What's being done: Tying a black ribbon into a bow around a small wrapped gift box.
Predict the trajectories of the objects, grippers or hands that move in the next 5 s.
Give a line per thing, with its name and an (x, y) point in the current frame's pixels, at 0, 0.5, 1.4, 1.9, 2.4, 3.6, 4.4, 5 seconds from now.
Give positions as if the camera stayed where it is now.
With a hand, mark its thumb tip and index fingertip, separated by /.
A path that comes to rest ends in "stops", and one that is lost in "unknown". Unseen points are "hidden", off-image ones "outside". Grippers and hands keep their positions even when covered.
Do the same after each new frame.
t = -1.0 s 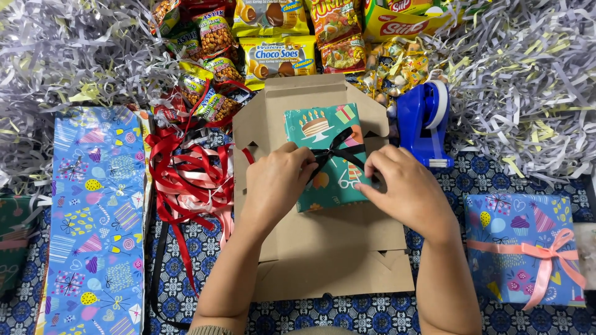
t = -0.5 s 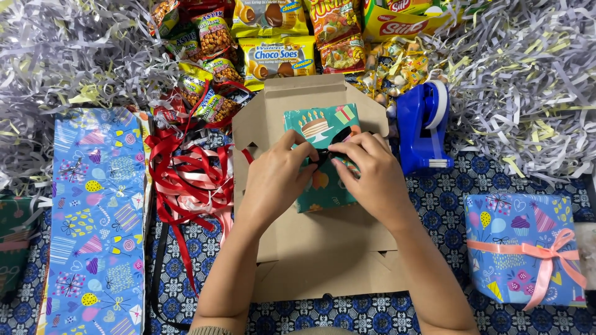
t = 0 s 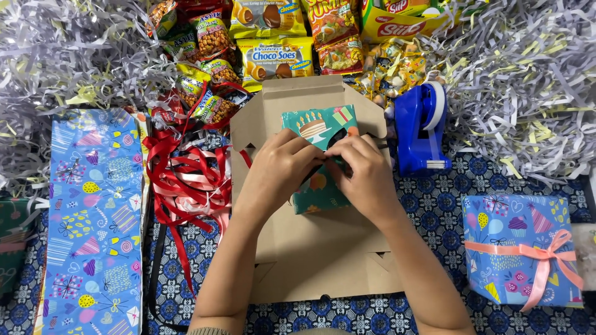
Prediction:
black ribbon: (328, 154) (328, 154) (327, 149) (330, 149) (326, 147) (327, 150) (327, 143) (327, 141)
left hand: (321, 156)/(317, 157) (315, 166)/(318, 158) (308, 144)/(307, 143) (312, 158)/(319, 148) (308, 141)/(310, 137) (309, 160)/(306, 149) (306, 148)/(308, 142) (303, 142)/(289, 133)
right hand: (327, 157)/(326, 155) (335, 155)/(331, 153) (333, 153)/(331, 146) (332, 153)/(333, 149) (330, 154)/(335, 156) (336, 133)/(339, 122) (340, 130)/(354, 135) (347, 125)/(358, 138)

